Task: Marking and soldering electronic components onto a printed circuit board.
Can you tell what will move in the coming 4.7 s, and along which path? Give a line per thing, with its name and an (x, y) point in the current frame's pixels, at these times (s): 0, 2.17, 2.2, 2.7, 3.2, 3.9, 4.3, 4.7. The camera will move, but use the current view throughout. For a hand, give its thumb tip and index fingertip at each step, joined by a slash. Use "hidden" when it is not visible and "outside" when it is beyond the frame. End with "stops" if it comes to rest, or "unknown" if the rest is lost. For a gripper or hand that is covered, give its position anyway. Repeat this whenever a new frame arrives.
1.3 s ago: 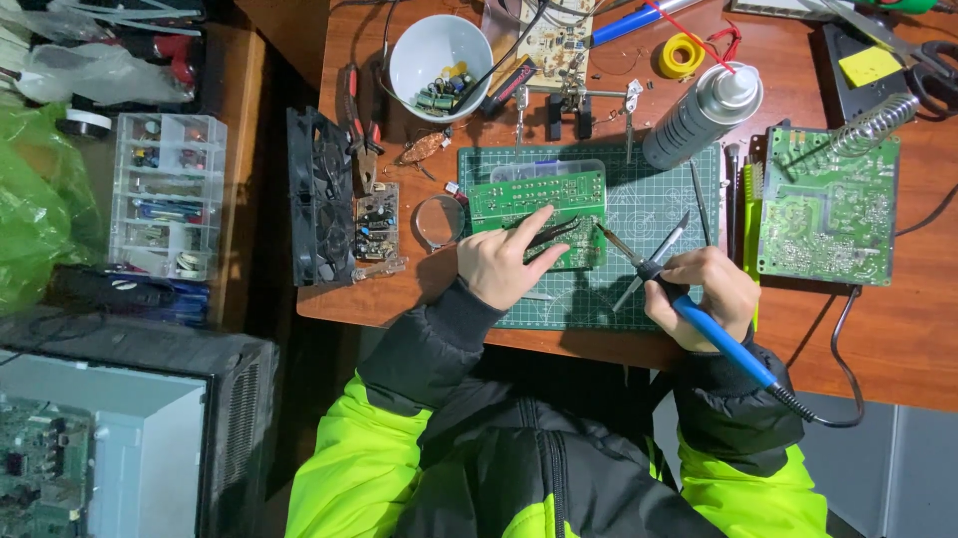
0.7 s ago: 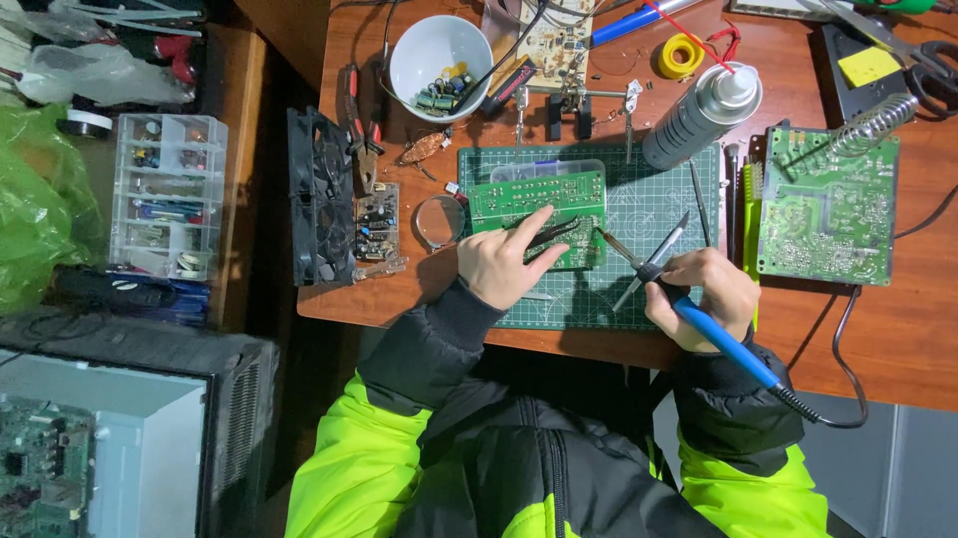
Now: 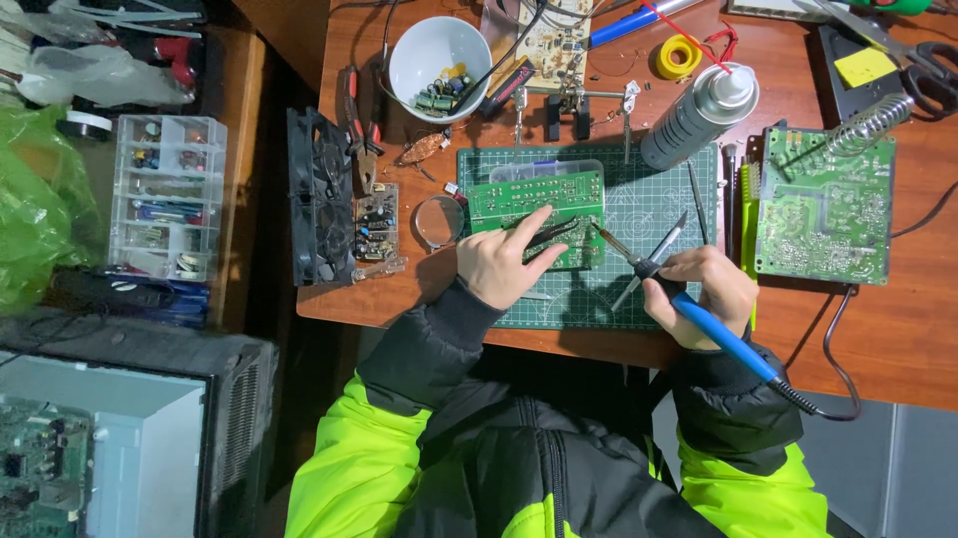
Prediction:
blue-handled soldering iron: (696, 314) (693, 313) (693, 313) (698, 315) (732, 323) stops
black curved tweezers: (546, 235) (545, 236) (546, 236) (546, 234) (559, 258) (562, 289) (564, 288) (551, 281)
left hand: (560, 246)/(548, 209) (559, 247)/(545, 210) (559, 247)/(544, 211) (559, 246)/(546, 211) (567, 275)/(560, 253) (567, 293)/(567, 281) (567, 289)/(565, 282) (561, 281)/(559, 268)
right hand: (647, 280)/(659, 278) (645, 280)/(656, 278) (645, 279)/(657, 277) (651, 279)/(661, 280) (712, 282)/(716, 288) (705, 286)/(709, 297) (704, 286)/(708, 297) (714, 284)/(714, 295)

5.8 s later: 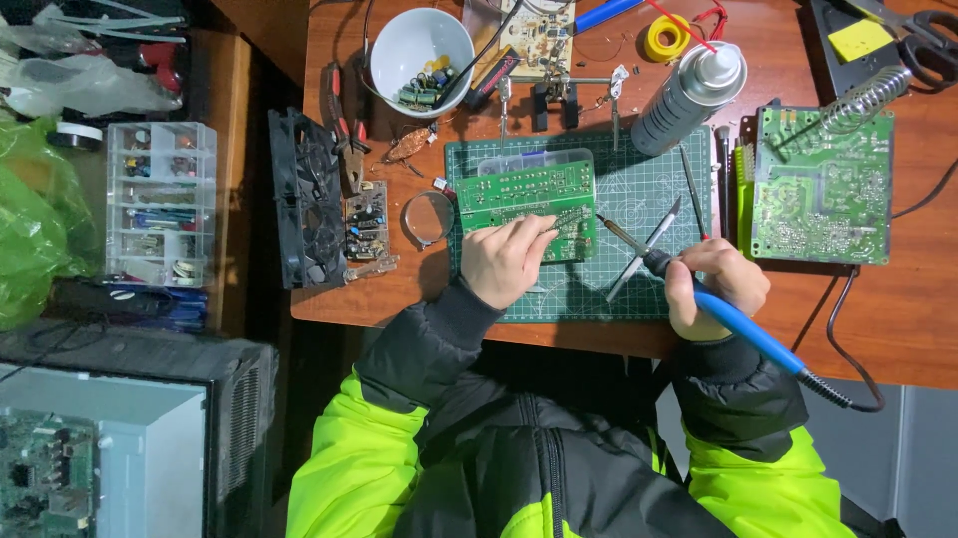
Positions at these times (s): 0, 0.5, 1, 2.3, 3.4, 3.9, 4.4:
blue-handled soldering iron: (708, 302) (701, 301) (700, 300) (695, 300) stops
left hand: (552, 226)/(551, 224) (554, 228)/(554, 222) (552, 227)/(553, 221) (545, 229)/(545, 221) (564, 246)/(540, 217) (568, 250)/(547, 206) (569, 250)/(548, 203)
right hand: (674, 256)/(672, 268) (660, 256)/(659, 267) (659, 257)/(660, 267) (650, 258)/(655, 265) stops

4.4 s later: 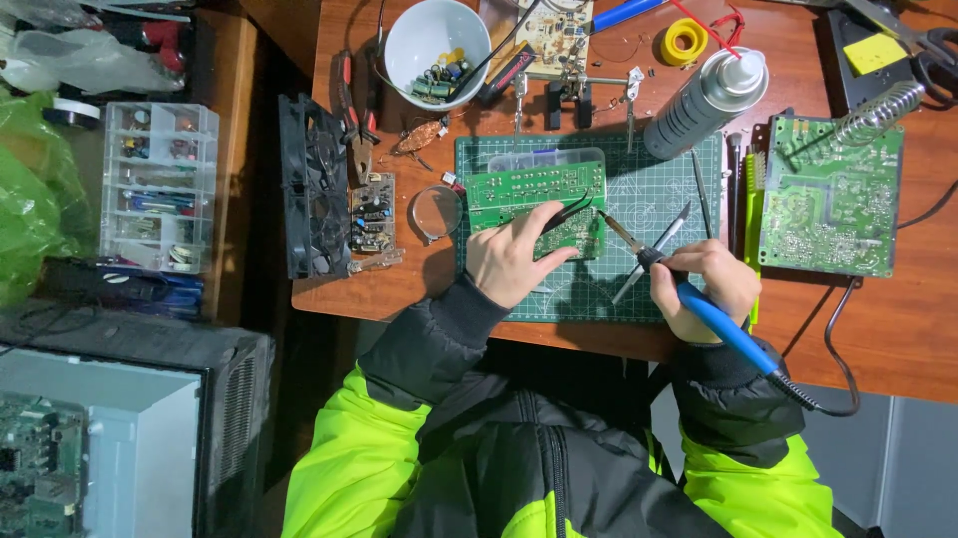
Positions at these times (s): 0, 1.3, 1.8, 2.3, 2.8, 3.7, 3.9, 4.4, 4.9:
blue-handled soldering iron: (698, 303) (697, 306) (696, 304) (695, 307) (698, 304) (705, 310) (705, 310) (693, 309) (736, 321)
left hand: (577, 251)/(558, 203) (578, 248)/(559, 213) (576, 250)/(558, 217) (577, 250)/(559, 217) (576, 249)/(558, 217) (578, 252)/(562, 208) (578, 250)/(562, 206) (578, 251)/(562, 203) (566, 246)/(558, 224)
right hand: (659, 263)/(662, 269) (654, 268)/(658, 273) (658, 264)/(661, 271) (654, 267)/(657, 273) (660, 263)/(662, 272) (668, 266)/(670, 274) (665, 267)/(669, 277) (650, 267)/(655, 275) (713, 278)/(712, 283)

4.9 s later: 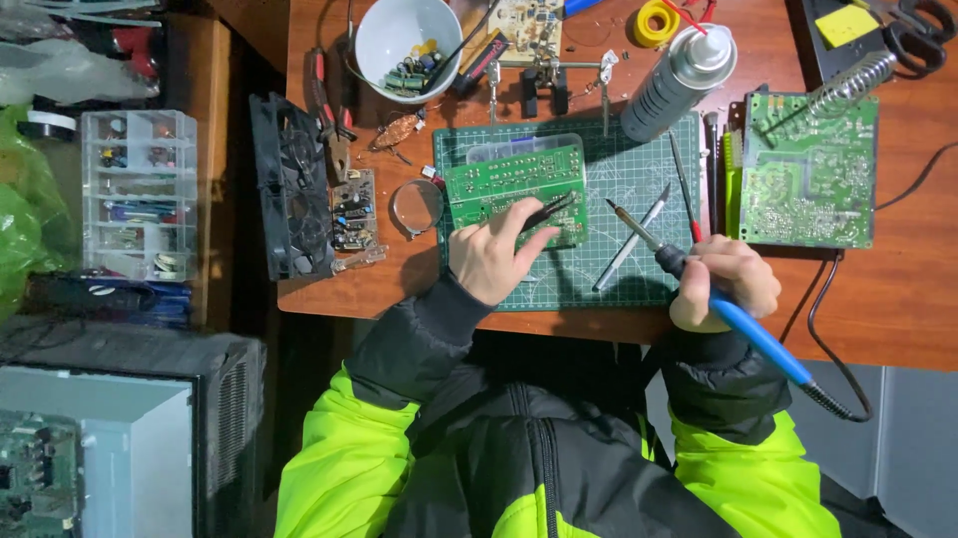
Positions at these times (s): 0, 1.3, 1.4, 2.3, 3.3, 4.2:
black curved tweezers: (540, 215) (547, 272) (547, 272) (548, 271) (535, 274) (550, 266)
left hand: (549, 235)/(540, 214) (550, 275)/(552, 268) (547, 273)/(551, 267) stops
right hand: (695, 260)/(694, 265) (688, 285)/(680, 290) (689, 285)/(679, 290) (689, 278)/(681, 286) (701, 272)/(698, 283) (697, 269)/(693, 279)

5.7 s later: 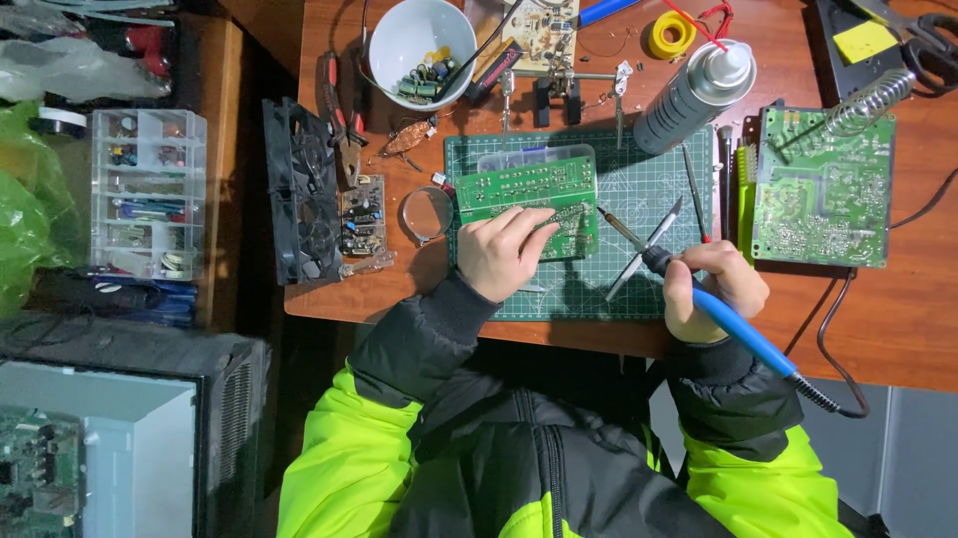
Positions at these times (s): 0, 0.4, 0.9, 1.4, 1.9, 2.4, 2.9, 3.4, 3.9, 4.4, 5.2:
blue-handled soldering iron: (707, 300) (702, 302) (694, 299) (694, 299) (696, 301) (693, 302) stops
right hand: (676, 255)/(676, 263) (670, 258)/(666, 265) (659, 257)/(659, 263) (660, 257)/(660, 262) (665, 258)/(664, 264) (659, 258)/(657, 264) stops

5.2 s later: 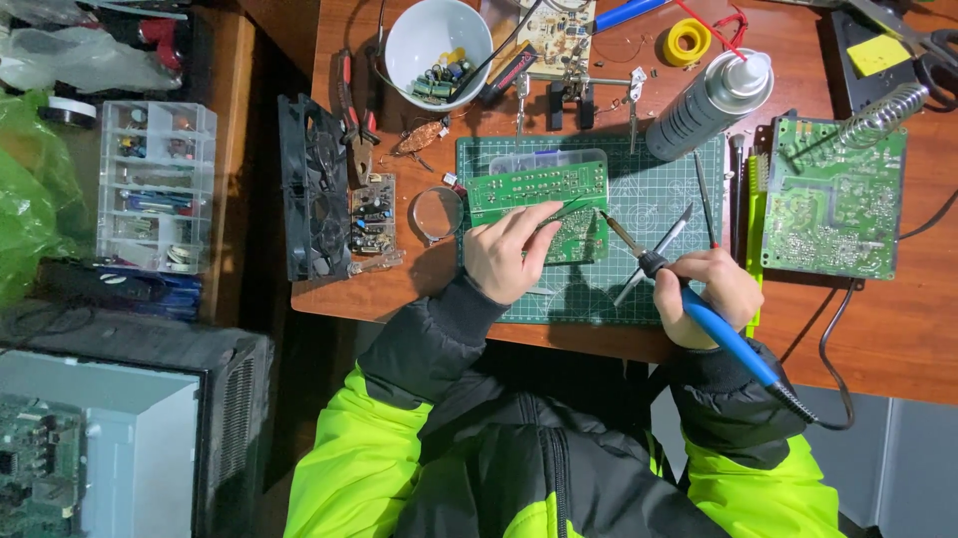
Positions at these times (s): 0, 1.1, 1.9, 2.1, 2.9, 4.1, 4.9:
black curved tweezers: (558, 214) (543, 188) stops
left hand: (552, 225)/(560, 206) (580, 244)/(563, 194) stops

